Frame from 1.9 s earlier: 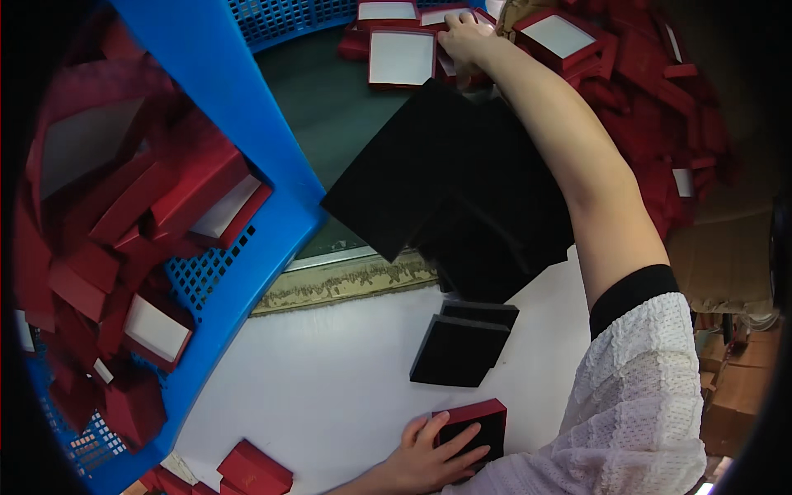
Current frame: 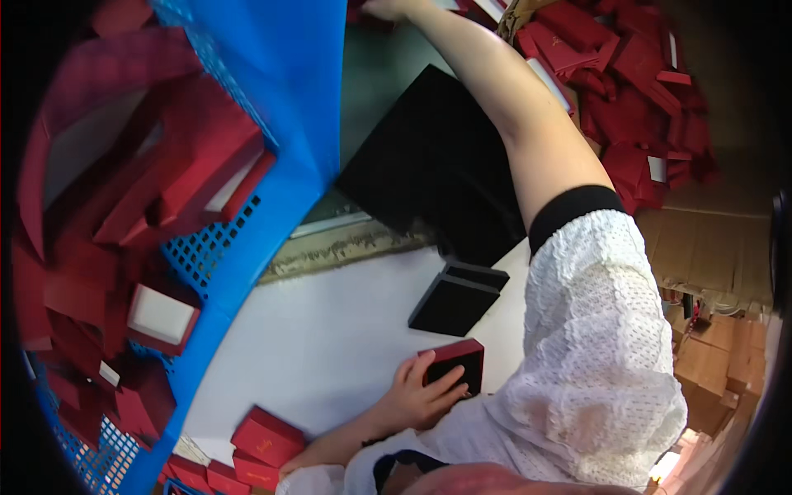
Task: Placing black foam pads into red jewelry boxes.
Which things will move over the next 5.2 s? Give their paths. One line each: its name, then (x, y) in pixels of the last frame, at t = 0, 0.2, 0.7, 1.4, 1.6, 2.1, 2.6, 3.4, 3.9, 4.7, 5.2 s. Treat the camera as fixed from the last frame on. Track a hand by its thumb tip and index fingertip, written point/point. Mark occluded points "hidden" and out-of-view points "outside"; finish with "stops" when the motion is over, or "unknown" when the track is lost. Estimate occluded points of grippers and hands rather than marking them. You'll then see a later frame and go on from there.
red box base with black pad: (454, 369) (443, 371) (445, 377) (445, 377) (445, 377) (445, 377) (445, 377) (445, 377) (437, 373) (445, 400) (261, 428)
red lid with gold lettering: hidden hidden hidden hidden hidden hidden hidden (582, 292) (509, 309) (444, 387) (252, 426)
closed red jewelry box: (269, 437) (269, 437) (269, 437) (269, 437) (269, 437) (269, 437) (269, 437) (269, 437) (269, 437) (269, 437) (250, 487)
closed red jewelry box: (256, 470) (256, 470) (256, 470) (256, 470) (256, 470) (256, 470) (256, 470) (256, 470) (256, 470) (256, 470) outside
red lid with gold lettering: hidden hidden (400, 5) (400, 5) (400, 5) (400, 5) (400, 5) outside (527, 274) stops
left hand: (449, 403)/(462, 387) (445, 405)/(453, 386) (492, 250)/(507, 202) (384, 36)/(347, 12) (401, 38)/(379, 23) (325, 13)/(287, 38) (532, 32)/(510, 8) (425, 19)/outside (443, 406)/(437, 367) (436, 401)/(447, 379) (283, 437)/(239, 430)
right hand: (355, 13)/outside (388, 28)/(384, 5) (577, 218)/(573, 190) (410, 32)/(431, 10) (397, 42)/(399, 31) (378, 26)/(390, 19) (503, 38)/(497, 20) (589, 332)/(597, 324) (538, 300)/(537, 283) (456, 401)/(436, 392) (438, 340)/(437, 331)

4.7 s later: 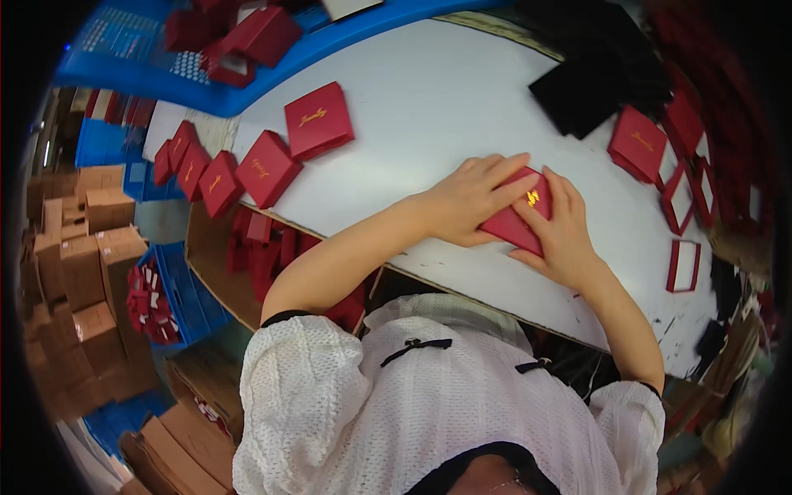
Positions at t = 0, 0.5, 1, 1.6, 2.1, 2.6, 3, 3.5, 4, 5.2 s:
blue plastic crate: (223, 43) (223, 43) (223, 43) (223, 43) (223, 43) outside (262, 3) (247, 19) stops
red box base with black pad: (514, 220) (313, 142) hidden hidden hidden hidden hidden hidden hidden hidden
red lid with gold lettering: (520, 208) (308, 134) hidden hidden hidden hidden hidden hidden hidden hidden
closed red jewelry box: (318, 120) (239, 177) hidden hidden hidden hidden hidden hidden hidden hidden
closed red jewelry box: (267, 168) (224, 220) hidden hidden hidden hidden hidden hidden hidden hidden
closed red jewelry box: (220, 183) (220, 183) (186, 187) hidden hidden hidden hidden hidden hidden hidden
closed red jewelry box: (193, 171) (193, 171) (152, 177) hidden hidden hidden hidden hidden hidden hidden
red lid with gold lettering: (637, 144) (637, 144) (637, 144) (637, 144) (637, 144) (637, 144) (637, 144) (637, 144) (637, 144) (495, 238)
red box base: hidden hidden hidden hidden hidden hidden hidden (419, 135) (449, 137) (482, 261)
black foam pad: (572, 99) (572, 99) (572, 99) (572, 99) (572, 99) (572, 99) (572, 99) (572, 99) (554, 79) hidden
left hand: (497, 237)/(533, 177) (318, 176)/(295, 126) (182, 154)/(161, 148) (307, 20)/(301, 16) (224, 131)/(205, 127) (185, 99)/(177, 113) (210, 96)/(192, 107) (374, 94)/(350, 68) (431, 161)/(491, 126) (466, 269)/(496, 205)
right hand: (515, 255)/(511, 199) (539, 154)/(550, 101) (411, 226)/(392, 179) (373, 222)/(368, 180) (372, 215)/(364, 174) (386, 223)/(376, 180) (388, 223)/(379, 179) (515, 162)/(500, 145) (587, 109)/(578, 80) (500, 285)/(500, 221)

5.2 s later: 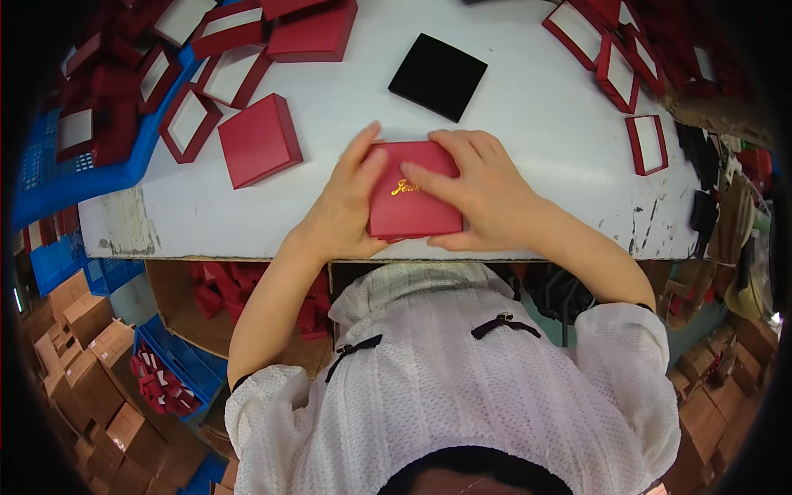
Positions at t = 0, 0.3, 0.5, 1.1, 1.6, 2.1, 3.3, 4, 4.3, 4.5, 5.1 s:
red lid with gold lettering: (412, 188) (389, 207) (255, 245) hidden hidden hidden hidden hidden hidden hidden hidden
red box base: (412, 217) (393, 226) (269, 256) hidden hidden hidden hidden hidden hidden hidden hidden
black foam pad: (437, 77) (437, 77) (435, 77) (411, 170) (372, 176) hidden hidden hidden hidden hidden hidden
red box base: (260, 140) (260, 140) (260, 140) (384, 176) (371, 176) (401, 184) (198, 220) (198, 220) (198, 220) (198, 220) hidden
red lid with gold lettering: (575, 32) (575, 32) (575, 32) (575, 32) (546, 42) (400, 170) (189, 219) stops
red box base: (312, 32) (312, 32) (312, 32) (312, 32) (312, 32) (312, 32) (395, 127) (401, 157) (404, 153) (332, 154) (244, 194)
black foam pad: hidden hidden hidden hidden hidden hidden (402, 132) (405, 172) hidden hidden hidden
red lid with gold lettering: (618, 72) (618, 72) (618, 72) (618, 72) (618, 72) (618, 72) (618, 72) (409, 115) (403, 141) (327, 146) (237, 191)
left hand: (401, 231)/(400, 152) (366, 252)/(372, 173) (283, 296)/(242, 209) (396, 220)/(349, 131) (367, 227)/(389, 181) (391, 217)/(402, 130) (412, 184)/(362, 86) (395, 188)/(379, 95) (387, 190)/(408, 110) (328, 207)/(306, 129) (214, 65)/(206, 41)
right hand: (443, 234)/(411, 167) (427, 244)/(392, 178) (424, 140)/(422, 86) (425, 219)/(401, 204) (546, 59)/(543, 31) (409, 165)/(399, 115) (439, 166)/(418, 153) (434, 87)/(432, 77) (408, 127)/(407, 92) (411, 14)/outside outside

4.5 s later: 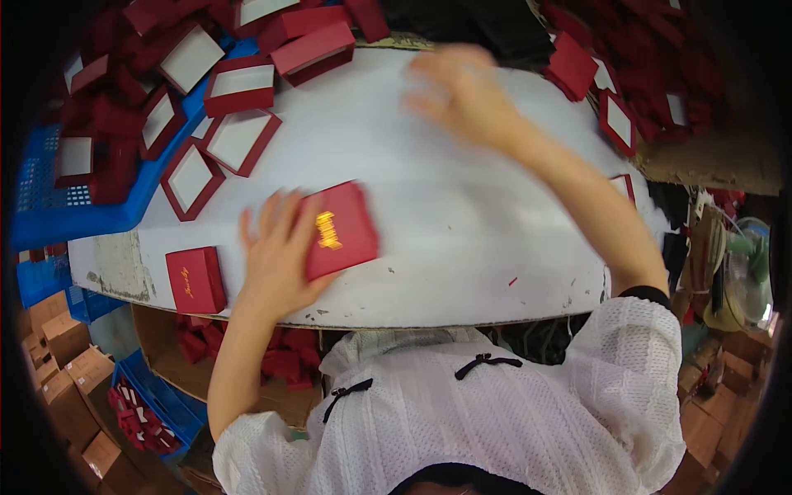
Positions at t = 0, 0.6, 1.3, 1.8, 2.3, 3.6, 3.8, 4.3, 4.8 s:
red box base: (340, 235) (254, 266) (177, 298) stops
red lid with gold lettering: (337, 229) (247, 263) (170, 296) stops
red box base: (240, 87) (236, 91) (414, 263) (401, 242) (433, 274) hidden hidden hidden hidden
black foam pad: hidden hidden (449, 163) (396, 239) hidden hidden hidden hidden hidden
red lid with gold lettering: (570, 66) (570, 66) (570, 66) (574, 70) (436, 247) hidden hidden hidden hidden
red box base: hidden hidden (297, 226) (297, 226) (297, 226) (404, 250) (412, 241) (412, 262) (413, 283)
black foam pad: hidden hidden (485, 125) (485, 125) (485, 125) (401, 232) (405, 233) (410, 260) hidden
red lid with gold lettering: (622, 188) (622, 188) (622, 188) (622, 188) (622, 188) (622, 188) (622, 188) (615, 208) (410, 266)
black foam pad: hidden hidden hidden (522, 172) (522, 172) (470, 200) (473, 178) (476, 164) (476, 164)
left hand: (329, 276)/(312, 204) (222, 121)/(217, 93) (403, 298)/(393, 274) (400, 285)/(427, 259) (416, 292)/(410, 232) (412, 272)/(417, 220) (391, 274)/(415, 246) (384, 295)/(414, 270) (387, 293)/(412, 233)
right hand: (416, 96)/(416, 69) (472, 75)/(449, 54) (491, 185)/(477, 171) (561, 97)/(573, 67) (467, 272)/(444, 220) (443, 261)/(430, 235) (471, 205)/(460, 172) (598, 215)/(611, 197) (407, 262)/(410, 212)

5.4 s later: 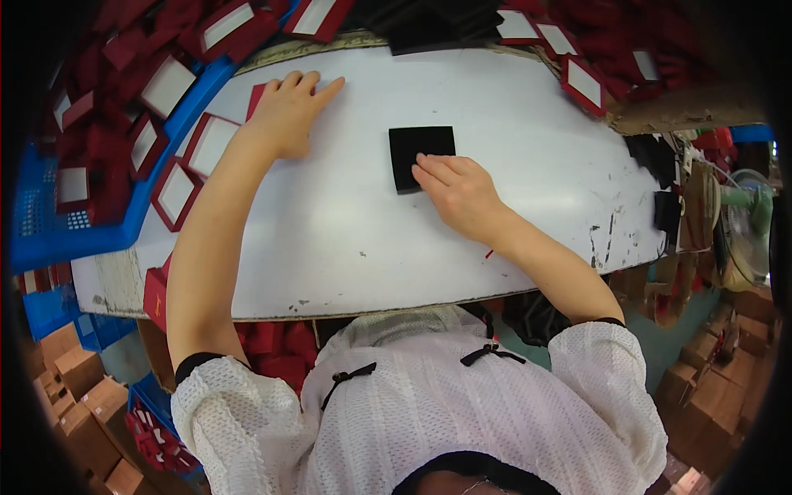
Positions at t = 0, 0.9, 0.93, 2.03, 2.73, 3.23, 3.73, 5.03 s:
red box base: (299, 257) (199, 262) (199, 262) hidden hidden hidden hidden hidden
red lid with gold lettering: (292, 248) (193, 260) (193, 260) hidden hidden hidden hidden hidden
red box base: (270, 104) (387, 207) (384, 207) hidden hidden hidden hidden hidden
black foam pad: (422, 157) (388, 207) (386, 208) hidden hidden hidden hidden hidden
red lid with gold lettering: (583, 84) (560, 76) (534, 78) hidden hidden hidden hidden hidden
red box base: (210, 145) (210, 145) (210, 145) (210, 145) (346, 170) (314, 201) (315, 218) (185, 297)
black foam pad: hidden hidden hidden hidden (356, 169) (319, 200) (318, 219) hidden
red lid with gold lettering: hidden hidden hidden hidden (531, 21) (498, 74) (416, 128) (179, 296)
red box base: (176, 193) (176, 193) (176, 193) (176, 193) (176, 193) (176, 193) (176, 193) (277, 168)
left hand: (290, 135)/(342, 77) (381, 250)/(401, 224) (381, 250)/(400, 218) (241, 219)/(196, 166) (366, 223)/(359, 158) (319, 250)/(342, 203) (326, 260)/(335, 212) (282, 211)/(253, 149)
right hand: (437, 184)/(419, 167) (566, 89)/(581, 69) (549, 88)/(557, 67) outside (419, 163)/(408, 157) (531, 91)/(531, 71) (431, 180)/(436, 104) (434, 16)/(424, 11)

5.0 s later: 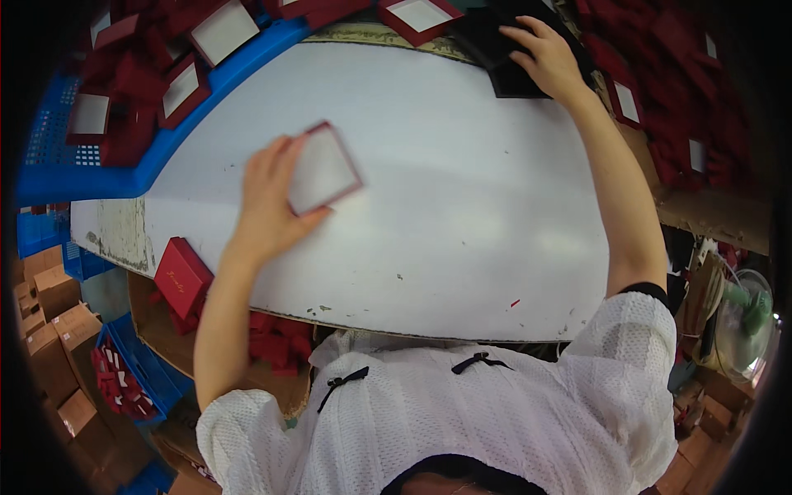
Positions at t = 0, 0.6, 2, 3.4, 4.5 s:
red box base: (322, 167) (402, 169) (436, 241) (227, 206) (227, 206)
black foam pad: hidden (453, 103) (430, 242) hidden hidden
red lid with gold lettering: (625, 101) (625, 101) (482, 197) (220, 203) (220, 203)
red box base: hidden hidden hidden (376, 169) (436, 225)
left hand: (314, 210)/(299, 138) (398, 212)/(363, 127) (413, 280)/(431, 237) (365, 196)/(361, 173) (417, 247)/(408, 161)
right hand: (517, 49)/(508, 40) (486, 128)/(472, 119) (504, 165)/(490, 160) (514, 241)/(500, 222) (468, 251)/(452, 179)

